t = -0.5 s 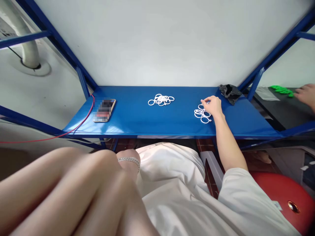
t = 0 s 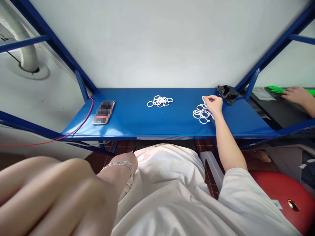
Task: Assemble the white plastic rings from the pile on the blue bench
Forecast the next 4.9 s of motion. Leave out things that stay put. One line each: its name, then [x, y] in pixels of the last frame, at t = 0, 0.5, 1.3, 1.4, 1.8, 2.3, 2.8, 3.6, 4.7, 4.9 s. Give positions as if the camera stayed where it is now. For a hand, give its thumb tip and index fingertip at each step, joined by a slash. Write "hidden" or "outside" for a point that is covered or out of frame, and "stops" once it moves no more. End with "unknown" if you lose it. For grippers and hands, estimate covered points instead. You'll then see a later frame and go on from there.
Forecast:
white plastic ring: [205, 99] [207, 97] [169, 97] [168, 98] [169, 100] [169, 99] [168, 96] [164, 95] [164, 99] [164, 98]
right hand: [203, 96]/[204, 99] [209, 88]/[208, 96] [165, 88]/[171, 96] [165, 87]/[172, 97] [166, 86]/[171, 97] [165, 90]/[170, 98] [167, 86]/[172, 96] [160, 97]/[168, 103] [158, 102]/[167, 105] [158, 102]/[167, 106]

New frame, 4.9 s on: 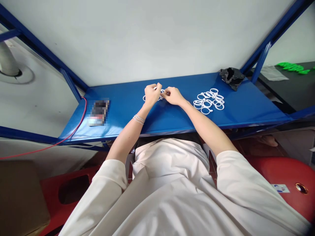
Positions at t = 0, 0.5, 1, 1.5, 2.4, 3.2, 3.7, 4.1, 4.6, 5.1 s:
white plastic ring: hidden hidden hidden hidden [201, 90] [169, 90] stops
left hand: [162, 81]/[155, 91] [163, 91]/[160, 92] [163, 91]/[160, 92] [164, 91]/[161, 93] [165, 91]/[161, 93] [172, 95]/[170, 89] [170, 94]/[169, 87] [167, 89]/[168, 86] [170, 86]/[165, 90] [168, 78]/[160, 94]
right hand: [154, 95]/[165, 98] [186, 85]/[190, 86] [194, 82]/[195, 85] [197, 85]/[193, 84] [195, 83]/[197, 86] [166, 83]/[172, 82] [167, 87]/[171, 86] [164, 86]/[169, 85] [161, 85]/[170, 89] [163, 77]/[172, 91]

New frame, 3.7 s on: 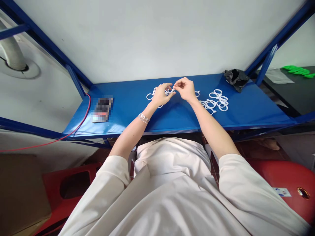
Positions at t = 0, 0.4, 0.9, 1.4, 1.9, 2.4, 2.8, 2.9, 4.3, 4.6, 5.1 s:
white plastic ring: [172, 89] [171, 89] [171, 90] [171, 90] [170, 89] [169, 90] [169, 89] [169, 90] [170, 89] [170, 90] [162, 90]
left hand: [174, 93]/[173, 86] [171, 88]/[172, 85] [174, 85]/[169, 89] [173, 77]/[164, 93] [171, 77]/[167, 92] [172, 80]/[168, 93] [173, 80]/[170, 87] [173, 80]/[171, 86] [171, 77]/[172, 87] [172, 78]/[171, 88] [160, 74]/[163, 85]
right hand: [170, 86]/[175, 86] [168, 85]/[173, 84] [165, 83]/[174, 88] [167, 75]/[176, 90] [168, 82]/[170, 86] [167, 87]/[167, 87] [168, 87]/[167, 86] [168, 87]/[167, 86] [165, 92]/[166, 86] [165, 92]/[166, 86] [165, 90]/[168, 84]

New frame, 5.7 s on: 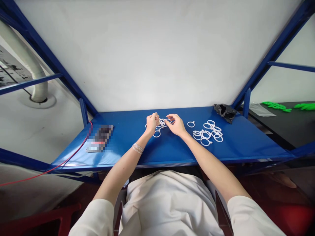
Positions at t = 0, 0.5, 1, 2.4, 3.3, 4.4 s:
white plastic ring: [158, 120] [166, 121] [165, 122] hidden hidden hidden
white plastic ring: [190, 125] [190, 125] [190, 125] [191, 124] [169, 124] [172, 124]
left hand: [158, 110]/[155, 120] [166, 118]/[166, 121] [163, 119]/[166, 120] [165, 124]/[165, 121] [169, 122]/[169, 121] [174, 120]/[166, 126]
right hand: [164, 121]/[166, 118] [166, 121]/[166, 120] [167, 120]/[168, 118] [190, 126]/[191, 122] [170, 121]/[169, 122] [168, 114]/[178, 122]

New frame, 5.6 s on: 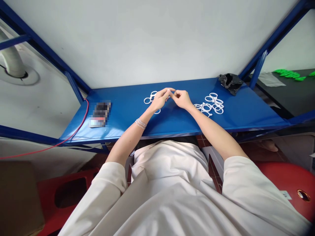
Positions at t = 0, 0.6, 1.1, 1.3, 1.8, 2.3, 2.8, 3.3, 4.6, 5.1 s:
white plastic ring: [169, 94] [163, 96] [160, 94] [160, 94] hidden hidden hidden hidden hidden hidden
white plastic ring: hidden hidden hidden hidden hidden [214, 95] [188, 85] [165, 92] stops
left hand: [171, 88]/[174, 92] [166, 86]/[162, 98] [166, 84]/[158, 96] [166, 86]/[157, 97] [164, 96]/[164, 95] [165, 97]/[164, 96] [166, 94]/[166, 91] [163, 90]/[164, 91] [169, 86]/[164, 98] [167, 86]/[163, 98]
right hand: [164, 92]/[176, 99] [162, 96]/[175, 102] [162, 97]/[175, 103] [162, 98]/[174, 103] [173, 91]/[181, 96] [215, 97]/[212, 97] [186, 90]/[186, 86] [161, 90]/[164, 89] [161, 88]/[165, 98] [160, 85]/[165, 97]

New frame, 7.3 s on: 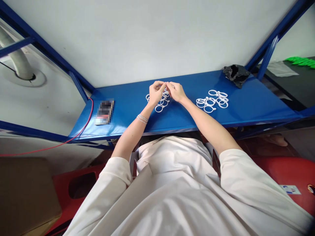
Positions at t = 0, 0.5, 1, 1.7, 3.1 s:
left hand: [168, 80]/[165, 86] [167, 77]/[166, 88] [166, 78]/[167, 90] [168, 79]/[168, 92] [171, 91]/[168, 90]
right hand: [162, 80]/[168, 90] [166, 75]/[174, 85] [166, 74]/[173, 86] [166, 71]/[170, 84] [163, 84]/[166, 89]

